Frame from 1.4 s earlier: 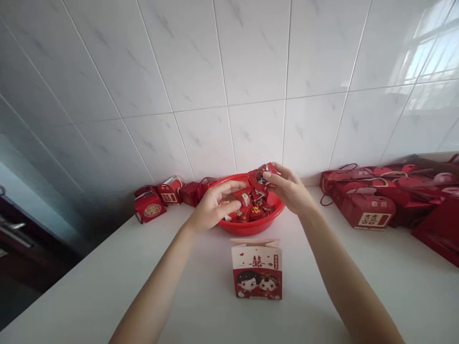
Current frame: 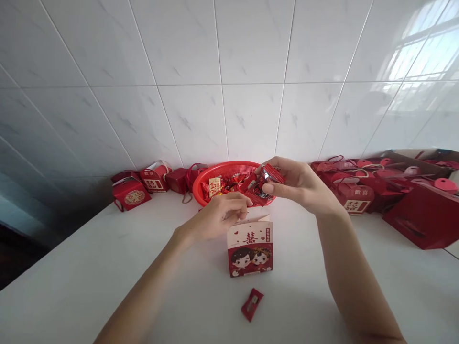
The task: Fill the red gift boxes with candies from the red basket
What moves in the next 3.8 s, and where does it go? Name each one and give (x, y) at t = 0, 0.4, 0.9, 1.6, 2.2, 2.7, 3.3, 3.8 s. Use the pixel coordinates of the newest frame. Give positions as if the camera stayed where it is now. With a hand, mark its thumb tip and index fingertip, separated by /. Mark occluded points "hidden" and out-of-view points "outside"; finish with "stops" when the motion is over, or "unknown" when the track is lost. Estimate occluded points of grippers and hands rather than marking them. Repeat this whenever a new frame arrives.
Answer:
red and cream gift box with cartoon couple: (250, 248) (253, 247) (253, 246) (245, 239) (241, 237) (245, 231) stops
handful of red wrapped candies: (261, 183) (258, 195) (249, 232) hidden hidden hidden hidden hidden
small dark red wrapped candy: (252, 304) (252, 304) (252, 304) outside hidden hidden hidden hidden
left hand: (242, 212)/(246, 221) (246, 228)/(257, 214) (244, 238)/(255, 212) (233, 231)/(253, 202) (232, 231)/(258, 204) (240, 209)/(249, 191) (230, 214)/(230, 216) (237, 215)/(230, 214)
right hand: (263, 188)/(262, 182) (257, 203)/(253, 193) (248, 212)/(245, 208) outside/(241, 336) (248, 198)/(250, 193) (255, 211)/(248, 205) (254, 207)/(256, 214) (257, 214)/(264, 215)

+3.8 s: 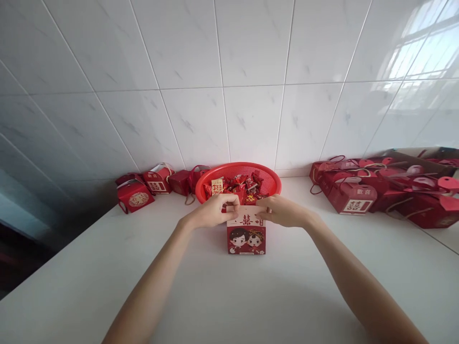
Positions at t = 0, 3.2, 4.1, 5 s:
red and cream gift box with cartoon couple: (246, 231) (410, 212) stops
red gift box with round gold emblem and cord handles: (134, 194) hidden (270, 264) (256, 271)
right hand: (259, 214)/(267, 216) (265, 288)/(255, 289) (287, 243)/(283, 228) (274, 270)/(266, 237)

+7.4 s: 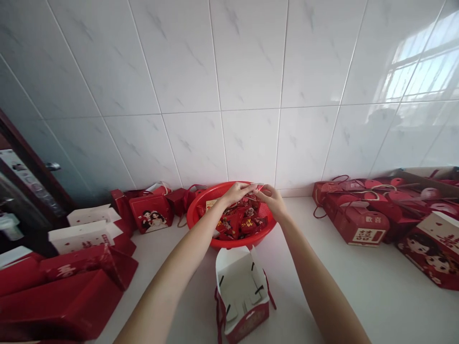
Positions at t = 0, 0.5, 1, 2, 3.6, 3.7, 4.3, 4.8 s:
left hand: (258, 187)/(255, 196) (249, 200)/(247, 199) unknown

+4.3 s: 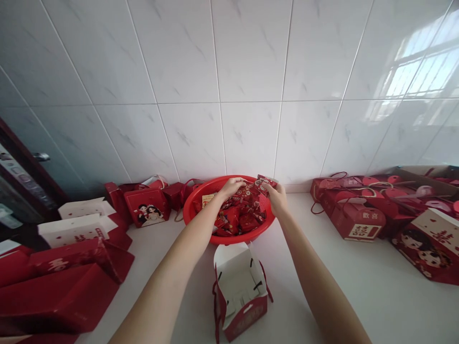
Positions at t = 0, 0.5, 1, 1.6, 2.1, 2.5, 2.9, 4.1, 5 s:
left hand: (246, 184)/(248, 185) (245, 199)/(248, 199) (240, 214)/(245, 210) (237, 219)/(240, 213) (245, 217)/(244, 209) (240, 207)/(239, 207) (247, 195)/(246, 197) (244, 185)/(246, 184) (230, 219)/(237, 211)

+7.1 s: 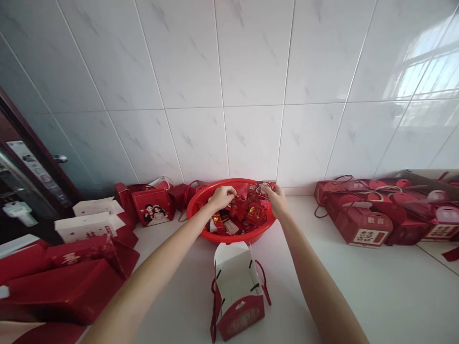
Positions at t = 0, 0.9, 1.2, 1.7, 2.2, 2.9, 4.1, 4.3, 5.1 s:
red gift box with round gold emblem and cord handles: (239, 290) (239, 290) (239, 290) (239, 290) (244, 295) (242, 301) (245, 303) (244, 303) (254, 297)
handful of red and silver wrapped candies: (264, 190) (264, 190) (265, 190) (266, 187) (247, 216) (233, 282) (239, 310) (239, 310) hidden
white and red wrapped candy: hidden hidden (228, 195) (233, 204) (220, 252) hidden hidden hidden hidden
left hand: (235, 197)/(237, 197) (224, 219)/(226, 216) (228, 203)/(228, 206) (226, 208)/(232, 204) (225, 263)/(223, 269) (204, 286)/(224, 275) (225, 307)/(232, 277) (230, 306)/(233, 278) (250, 276)/(254, 277)
right hand: (260, 184)/(262, 186) (260, 185)/(261, 186) (260, 185)/(261, 186) (262, 181)/(261, 181) (242, 221)/(238, 218) (237, 286)/(232, 288) (253, 306)/(242, 285) (254, 343)/(245, 336) (265, 293)/(269, 269)

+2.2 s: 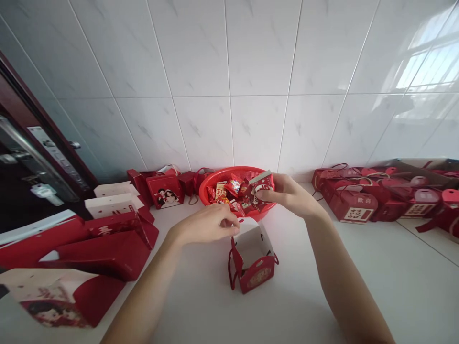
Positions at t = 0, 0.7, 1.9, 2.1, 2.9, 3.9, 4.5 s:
red gift box with round gold emblem and cord handles: (253, 257) (252, 261) (255, 261) (254, 261) (261, 258) (264, 254) (273, 250)
handful of red and silver wrapped candies: (260, 189) (248, 242) (254, 259) (254, 259) hidden hidden hidden
left hand: (239, 230)/(237, 236) (223, 248)/(237, 241) (243, 259)/(244, 242) (245, 259)/(245, 243) (260, 239)/(262, 241) (264, 247)/(259, 223) (298, 207)/(298, 193)
right hand: (256, 193)/(252, 192) (251, 244)/(247, 246) (265, 254)/(254, 244) (267, 277)/(259, 276) (272, 251)/(274, 235) (291, 226)/(293, 231) (268, 226)/(274, 229)

